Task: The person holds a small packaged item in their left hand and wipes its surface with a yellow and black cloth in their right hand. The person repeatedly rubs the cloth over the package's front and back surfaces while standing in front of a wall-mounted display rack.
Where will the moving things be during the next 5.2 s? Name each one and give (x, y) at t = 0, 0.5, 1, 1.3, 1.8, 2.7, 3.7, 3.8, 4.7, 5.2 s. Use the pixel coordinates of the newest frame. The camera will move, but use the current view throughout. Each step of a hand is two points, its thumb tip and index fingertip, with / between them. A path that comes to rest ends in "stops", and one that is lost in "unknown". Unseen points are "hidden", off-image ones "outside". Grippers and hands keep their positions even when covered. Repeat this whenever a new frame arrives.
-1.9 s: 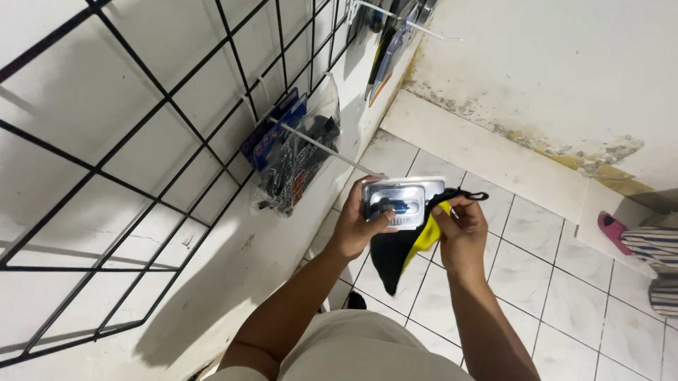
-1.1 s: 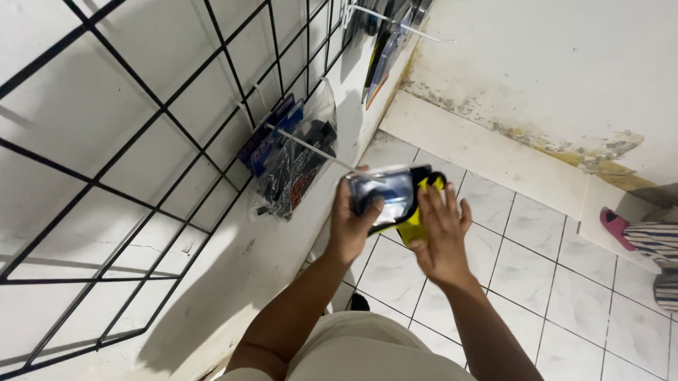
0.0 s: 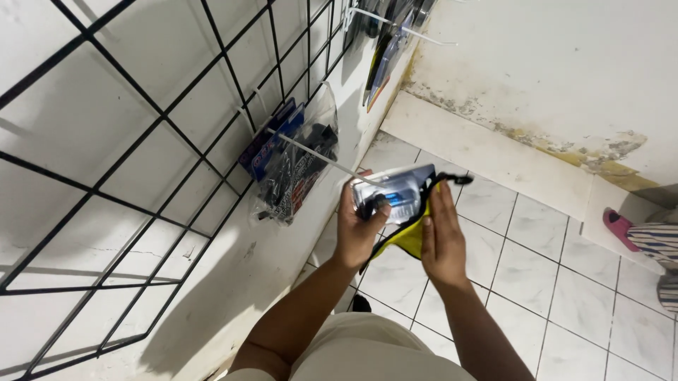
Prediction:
blue blister-packed light bulb: (392, 195) (395, 199) (398, 207) (391, 203) (391, 208) (402, 225) (391, 201) (396, 203) (375, 188) (386, 190)
yellow and black cloth: (412, 231) (422, 222) (424, 233) (419, 222) (416, 226) (434, 230) (416, 241) (426, 236) (393, 241) (393, 254)
left hand: (396, 208)/(374, 171) (395, 211)/(375, 172) (396, 217)/(380, 179) (395, 206)/(373, 172) (398, 220)/(377, 181) (406, 239)/(394, 193) (397, 210)/(361, 173) (405, 213)/(368, 173) (388, 208)/(338, 161) (396, 211)/(352, 161)
right hand: (426, 218)/(430, 186) (423, 230)/(432, 192) (430, 240)/(440, 195) (405, 243)/(423, 193) (419, 234)/(426, 187) (433, 227)/(436, 191) (437, 218)/(440, 216) (450, 209)/(454, 204) (396, 260)/(401, 223) (403, 260)/(415, 218)

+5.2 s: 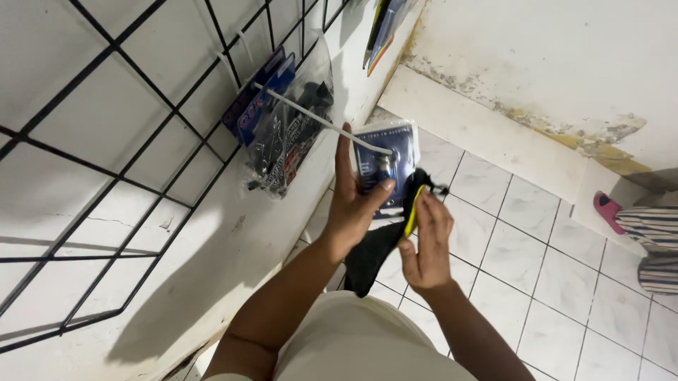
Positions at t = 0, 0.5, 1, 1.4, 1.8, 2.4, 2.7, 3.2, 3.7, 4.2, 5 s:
blue blister-packed light bulb: (387, 165) (406, 160) (421, 192) (402, 164) (418, 198) (419, 210) (419, 216) (419, 204) (398, 176) (418, 211) (402, 183)
yellow and black cloth: (390, 235) (419, 223) (437, 224) (429, 198) (428, 229) (438, 233) (437, 236) (447, 206) (399, 239) (442, 219) (427, 204)
left hand: (396, 189)/(351, 131) (409, 181)/(369, 110) (425, 213)/(407, 135) (416, 182)/(374, 122) (428, 219)/(409, 141) (416, 225)/(414, 154) (425, 235)/(425, 161) (417, 215)/(400, 139) (405, 189)/(364, 121) (418, 228)/(410, 150) (413, 209)/(418, 189)
right hand: (401, 241)/(416, 197) (412, 232)/(432, 180) (449, 221)/(462, 164) (400, 245)/(425, 190) (451, 233)/(455, 176) (452, 217)/(431, 179) (445, 219)/(433, 186) (455, 205)/(447, 172) (416, 255)/(418, 217) (455, 211)/(446, 179) (441, 191)/(445, 180)

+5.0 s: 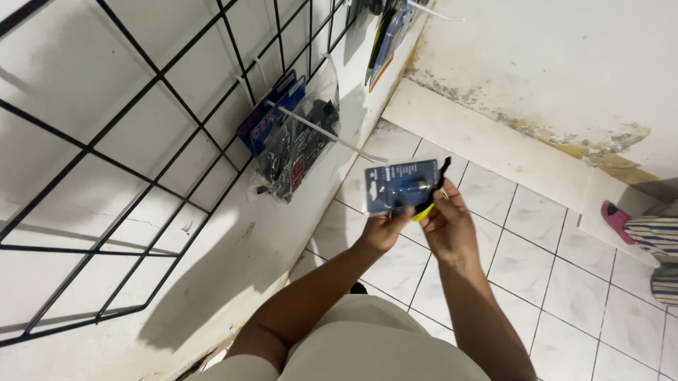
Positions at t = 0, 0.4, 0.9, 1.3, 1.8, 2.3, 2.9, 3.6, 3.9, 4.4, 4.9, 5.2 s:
blue blister-packed light bulb: (402, 186) (389, 175) (405, 169) (412, 164) (415, 166) (419, 167) (404, 160) (404, 163) (398, 154) (396, 156) (403, 156) (405, 148)
yellow and black cloth: (427, 206) (419, 223) (402, 212) (408, 215) (410, 213) (421, 200) (409, 190) (395, 205) (395, 197) (400, 193) (411, 181) (405, 184)
left hand: (413, 210)/(416, 191) (394, 181)/(389, 160) (390, 184)/(399, 189) (400, 186)/(409, 164) (406, 195)/(410, 165) (423, 226)/(417, 175) (396, 193)/(407, 162) (379, 188)/(393, 164) (370, 183)/(386, 158) (376, 183)/(384, 163) (391, 188)/(401, 160) (382, 184)/(385, 160)
right hand: (439, 193)/(442, 183) (468, 206)/(479, 200) (411, 208)/(402, 201) (412, 195)/(423, 178) (417, 187)/(426, 171) (429, 181)/(432, 175) (405, 201)/(414, 161) (381, 222)/(392, 183) (381, 221)/(383, 187) (378, 222)/(394, 179) (390, 204)/(409, 161) (374, 219)/(401, 171)

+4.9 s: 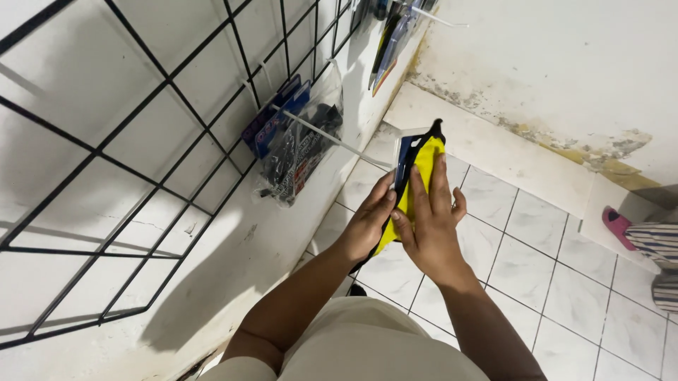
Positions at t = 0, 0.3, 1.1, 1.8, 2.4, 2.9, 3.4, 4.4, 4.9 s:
blue blister-packed light bulb: (407, 162) (409, 154) (407, 142) (414, 124) (393, 148) (398, 146) (406, 158) (413, 167) (410, 159)
yellow and black cloth: (414, 187) (408, 190) (402, 184) (406, 174) (406, 182) (405, 181) (406, 203) (416, 215) (413, 207)
left hand: (394, 194)/(405, 166) (384, 189)/(388, 165) (376, 187)/(380, 165) (378, 189)/(381, 167) (380, 178)/(380, 151) (374, 186)/(381, 161) (377, 185)/(385, 162) (387, 187)/(395, 166) (386, 187)/(396, 162)
right hand: (393, 210)/(413, 167) (376, 225)/(404, 177) (382, 220)/(389, 179) (384, 209)/(398, 161) (386, 219)/(397, 179) (387, 213)/(386, 181) (414, 203)/(409, 192) (415, 208)/(423, 191) (402, 194)/(420, 181)

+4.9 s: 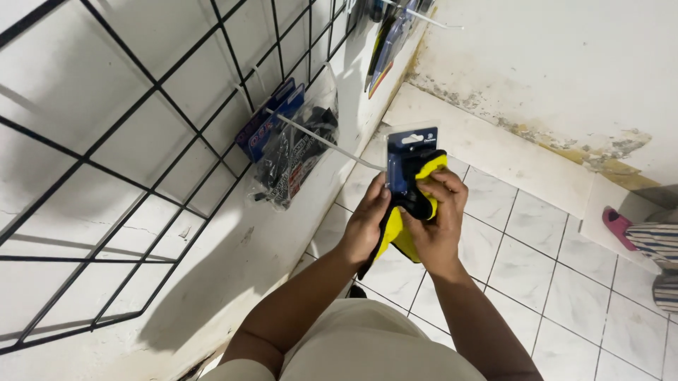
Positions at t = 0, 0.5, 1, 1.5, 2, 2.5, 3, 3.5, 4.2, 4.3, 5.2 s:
blue blister-packed light bulb: (408, 163) (411, 172) (413, 177) (413, 168) (415, 168) (420, 170) (415, 167) (417, 170) (411, 163) (402, 150) (401, 168)
yellow and black cloth: (411, 212) (416, 213) (423, 216) (414, 214) (411, 221) (414, 229) (410, 227) (409, 225) (407, 209) (399, 209) (405, 215)
left hand: (384, 191)/(394, 166) (387, 191)/(395, 166) (384, 196)/(395, 174) (393, 203)/(401, 175) (396, 215)/(405, 189) (405, 214)/(415, 184) (398, 209)/(409, 180) (397, 209)/(408, 181) (395, 189)/(405, 160) (378, 175)/(386, 150) (383, 173)/(393, 162)
right hand: (400, 199)/(419, 185) (410, 210)/(423, 192) (425, 212)/(434, 197) (407, 208)/(424, 187) (413, 194)/(426, 182) (422, 190)/(432, 180) (418, 202)/(429, 178) (416, 200)/(428, 181) (418, 191)/(425, 170) (405, 201)/(405, 182) (415, 211)/(407, 202)

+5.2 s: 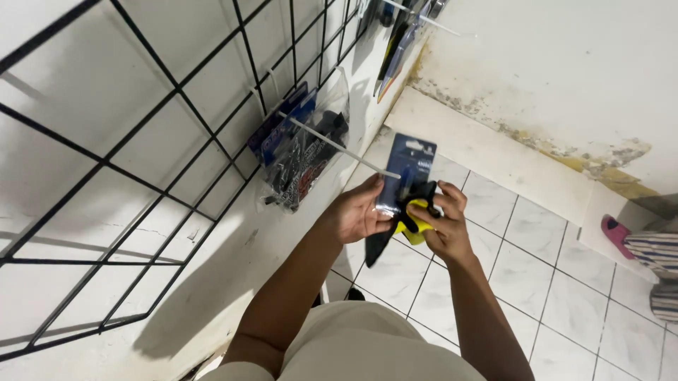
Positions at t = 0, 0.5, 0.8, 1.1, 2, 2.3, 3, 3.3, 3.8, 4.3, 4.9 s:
blue blister-packed light bulb: (406, 173) (415, 177) (410, 173) (406, 174) (411, 186) (411, 179) (416, 161) (420, 157) hidden hidden hidden
yellow and black cloth: (408, 219) (407, 228) (400, 230) (407, 229) (420, 224) (419, 211) (407, 206) (410, 205) (414, 200) (414, 201) (412, 196)
left hand: (387, 178)/(397, 167) (394, 187)/(405, 177) (385, 185)/(396, 173) (380, 183)/(393, 173) (380, 194)/(396, 184) (383, 188)/(398, 183) (386, 188)/(394, 167) (386, 199)/(397, 180) (385, 206)/(399, 190) (381, 208)/(398, 198) (376, 204)/(394, 190)
right hand: (418, 216)/(410, 207) (403, 242)/(409, 233) (405, 233)/(401, 224) (423, 225)/(412, 221) (435, 216)/(424, 193) (424, 221)/(420, 191) (400, 228)/(414, 193) (397, 212)/(414, 176) (388, 213)/(396, 178) (387, 219)/(403, 179) (392, 210)/(401, 173)

